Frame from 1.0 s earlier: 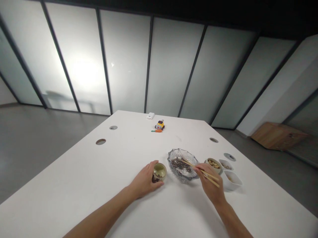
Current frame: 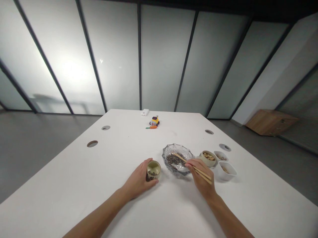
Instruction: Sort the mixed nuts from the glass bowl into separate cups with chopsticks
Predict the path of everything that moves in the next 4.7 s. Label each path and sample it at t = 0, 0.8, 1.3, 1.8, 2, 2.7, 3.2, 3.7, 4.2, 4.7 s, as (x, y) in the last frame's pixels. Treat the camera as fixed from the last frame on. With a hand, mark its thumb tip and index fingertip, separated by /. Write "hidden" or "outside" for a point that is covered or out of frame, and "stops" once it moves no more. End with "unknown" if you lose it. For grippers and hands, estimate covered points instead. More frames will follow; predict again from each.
pair of wooden chopsticks: (191, 167) (196, 167) (193, 167) (198, 166) (197, 170) (191, 169) (190, 168) (194, 169) (203, 171) (197, 169)
right hand: (188, 165)/(186, 166) (193, 164)/(190, 164) (189, 164)/(188, 166) (194, 162)/(191, 163) (196, 164)/(191, 167) (186, 167)/(185, 167) (187, 166)/(185, 166) (189, 166)/(186, 166) (197, 164)/(192, 165) (193, 166)/(190, 167)

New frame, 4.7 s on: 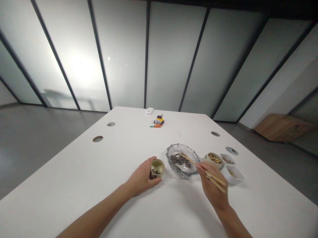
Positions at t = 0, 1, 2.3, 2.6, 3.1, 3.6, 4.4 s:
right hand: (198, 167)/(196, 168) (203, 167)/(196, 169) (203, 166)/(197, 168) (205, 166)/(199, 168) (196, 166)/(195, 168) stops

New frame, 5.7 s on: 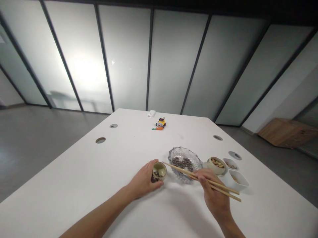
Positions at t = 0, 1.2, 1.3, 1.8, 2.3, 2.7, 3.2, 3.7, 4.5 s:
pair of wooden chopsticks: (200, 179) (204, 178) (204, 177) (206, 173) (206, 173) (209, 174) (206, 179) (206, 172) (206, 173)
right hand: (201, 173)/(195, 175) (205, 171)/(198, 173) (206, 171)/(200, 174) (200, 169)/(198, 170) (201, 169)/(199, 170) (203, 169)/(200, 170) (204, 173)/(199, 175) (201, 169)/(198, 169) (200, 170)/(198, 171)

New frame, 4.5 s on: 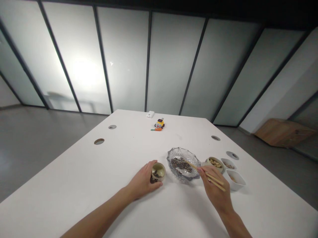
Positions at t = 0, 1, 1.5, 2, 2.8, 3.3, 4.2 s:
pair of wooden chopsticks: (204, 173) (216, 174) (212, 173) (209, 174) (208, 173) (213, 176) (204, 175)
right hand: (199, 170)/(197, 171) (209, 168)/(207, 172) (205, 169)/(203, 172) (202, 171)/(202, 174) (202, 171)/(199, 172) (204, 168)/(202, 168) (198, 170)/(195, 171)

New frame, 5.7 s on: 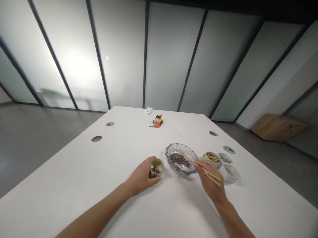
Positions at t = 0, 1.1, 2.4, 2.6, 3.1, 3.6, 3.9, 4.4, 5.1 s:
pair of wooden chopsticks: (202, 169) (199, 169) (200, 169) (198, 170) (196, 169) (199, 169) (197, 169) (209, 170) (197, 170)

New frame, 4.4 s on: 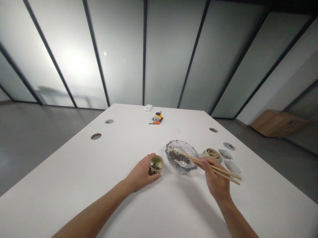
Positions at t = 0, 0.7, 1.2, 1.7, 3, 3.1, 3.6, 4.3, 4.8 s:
pair of wooden chopsticks: (209, 166) (197, 166) (207, 165) (202, 165) (197, 166) (198, 166) (197, 167) (205, 167) (196, 166)
right hand: (201, 160)/(197, 162) (190, 163)/(188, 164) (202, 159)/(197, 161) (198, 160)/(195, 164) (192, 162)/(190, 164) (193, 162)/(191, 164) (191, 163)/(189, 165) (203, 161)/(197, 164) (190, 163)/(189, 165)

